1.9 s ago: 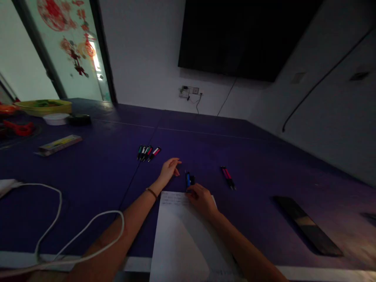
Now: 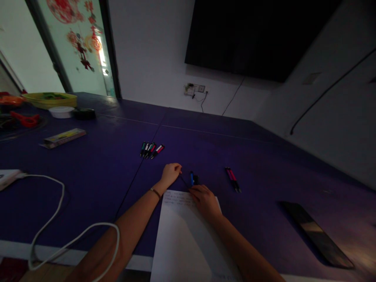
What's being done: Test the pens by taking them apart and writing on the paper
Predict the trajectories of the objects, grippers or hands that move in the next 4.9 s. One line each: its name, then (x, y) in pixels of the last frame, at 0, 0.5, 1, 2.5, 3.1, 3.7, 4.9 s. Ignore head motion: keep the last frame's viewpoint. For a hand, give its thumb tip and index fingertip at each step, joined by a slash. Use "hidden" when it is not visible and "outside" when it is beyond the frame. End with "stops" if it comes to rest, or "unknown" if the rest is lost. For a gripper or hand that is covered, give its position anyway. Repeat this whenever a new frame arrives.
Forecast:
thin ink refill: (184, 181) (185, 181) (179, 170) (172, 165) (174, 164) (182, 169) (189, 173)
left hand: (180, 167)/(183, 170) (182, 167)/(186, 169) (175, 159)/(176, 158) (165, 158)/(166, 162) (167, 158)/(168, 162) (176, 163)/(177, 165) (181, 169)/(184, 170)
right hand: (192, 193)/(187, 192) (198, 193)/(195, 182) (198, 190)/(201, 178) (190, 178)/(188, 176) (192, 176)/(188, 177) (201, 177)/(201, 174) (198, 179)/(198, 175)

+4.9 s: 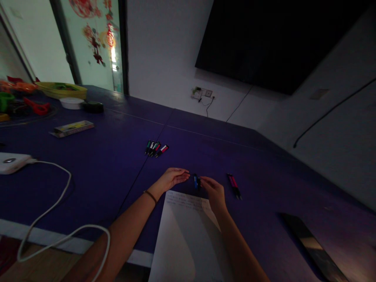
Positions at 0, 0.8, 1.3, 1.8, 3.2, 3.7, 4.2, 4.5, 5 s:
blue pen barrel: (196, 181) (196, 181) (196, 181) (196, 181) (195, 180) (191, 179) (185, 168) (184, 166) (189, 173)
thin ink refill: (193, 175) (192, 178) (189, 174) (190, 175) (190, 186) hidden hidden hidden (201, 179)
left hand: (185, 171)/(188, 171) (189, 177)/(192, 176) (187, 173)/(188, 173) (188, 175)/(189, 175) (188, 184)/(189, 181) (187, 181)/(189, 175) (180, 167)/(180, 165) (179, 168)/(179, 164) (183, 174)/(183, 169)
right hand: (201, 182)/(201, 178) (197, 184)/(196, 182) (196, 184)/(196, 180) (198, 184)/(196, 184) (196, 185)/(199, 189) (196, 185)/(196, 187) (197, 183)/(198, 182) (198, 184)/(196, 184) (204, 179)/(201, 179)

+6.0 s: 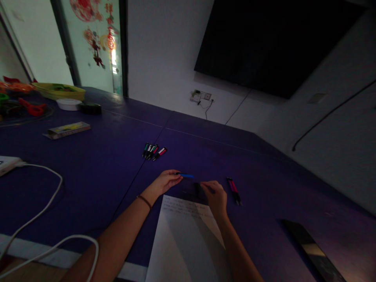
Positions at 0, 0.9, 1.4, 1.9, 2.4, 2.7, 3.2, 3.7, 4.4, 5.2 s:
blue pen barrel: (186, 175) (182, 171) (182, 173) (181, 173) (181, 173) (177, 171) (176, 169) (175, 170) (176, 171) (173, 167)
thin ink refill: (200, 183) (197, 177) (196, 179) (194, 182) (193, 183) (193, 178) (190, 173) (190, 173) (191, 175) (190, 170)
black pen front tube: (197, 189) (197, 189) (197, 189) (197, 189) (197, 189) (197, 189) (195, 187) (202, 180) (201, 181) (188, 220)
black pen grip sleeve: (199, 190) (199, 190) (199, 190) (199, 190) (199, 190) (199, 190) (199, 190) (195, 194) (192, 207) (193, 230)
left hand: (180, 177)/(180, 173) (176, 173)/(175, 169) (177, 174)/(176, 170) (179, 174)/(179, 171) (180, 175)/(182, 174) (177, 172)/(177, 172) (175, 171)/(175, 170) (175, 170)/(174, 170) (177, 172)/(177, 171) (172, 170)/(172, 168)
right hand: (202, 185)/(200, 184) (212, 187)/(209, 189) (210, 187)/(208, 188) (202, 187)/(201, 187) (200, 186)/(199, 186) (201, 185)/(201, 181) (196, 192)/(195, 190) (206, 184)/(205, 184) (204, 185)/(203, 184) (195, 224)/(189, 224)

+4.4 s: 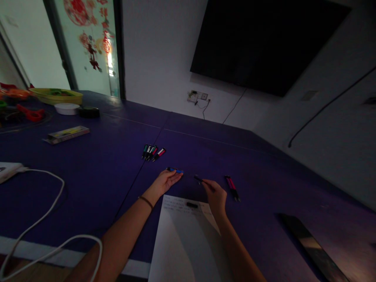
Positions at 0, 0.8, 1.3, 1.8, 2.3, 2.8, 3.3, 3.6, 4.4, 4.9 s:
black pen front tube: (200, 180) (189, 218) (250, 200) (237, 195) (224, 189) (211, 183) (209, 183) (208, 184) (208, 184) (205, 185)
black pen grip sleeve: (192, 205) (194, 228) (249, 208) (238, 206) (226, 204) (208, 195) hidden hidden hidden hidden
left hand: (176, 172)/(176, 171) (172, 170)/(171, 169) (170, 169)/(169, 167) (170, 169)/(169, 167) (172, 169)/(171, 168) (174, 171)/(174, 170) (175, 171)/(175, 170) (175, 171)/(175, 170) (175, 171)/(175, 170) (178, 172)/(178, 171)
right hand: (203, 184)/(202, 182) (195, 221)/(190, 221) (251, 204)/(251, 203) (237, 201)/(240, 208) (218, 189)/(219, 193) (205, 180)/(205, 182) (203, 180)/(203, 183) (203, 181)/(203, 182) (204, 181)/(203, 183) (201, 183)/(201, 184)

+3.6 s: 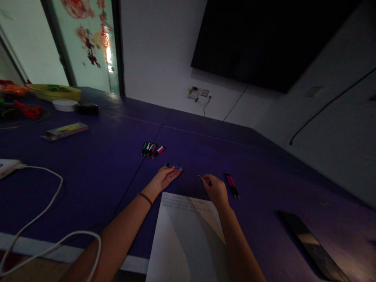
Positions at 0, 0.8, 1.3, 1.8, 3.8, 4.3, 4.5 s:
blue pen barrel: (175, 167) (175, 167) (176, 168) (180, 172) (176, 169) stops
black pen front tube: (207, 181) (207, 181) (204, 182) (200, 184) (204, 178) (201, 179) (200, 179)
left hand: (174, 169)/(174, 167) (174, 168)/(175, 167) (177, 169)/(177, 169) (182, 174)/(182, 173) (177, 170)/(177, 170) stops
right hand: (202, 178)/(202, 180) (203, 178)/(203, 180) (200, 180)/(200, 181) (197, 183)/(197, 186) (206, 178)/(207, 179) stops

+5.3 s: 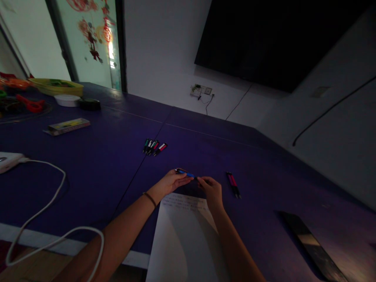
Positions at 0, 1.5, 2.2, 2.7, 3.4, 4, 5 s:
left hand: (187, 175)/(188, 173) (188, 176)/(188, 174) (182, 168)/(182, 170) (186, 172)/(186, 172) (186, 172)/(186, 171) (184, 170)/(183, 170) (181, 167)/(180, 168)
right hand: (198, 179)/(199, 180) (198, 176)/(199, 187) (205, 177)/(206, 175) (197, 179)/(197, 177) (198, 178)/(198, 181) (207, 174)/(200, 179) (207, 176)/(206, 174)

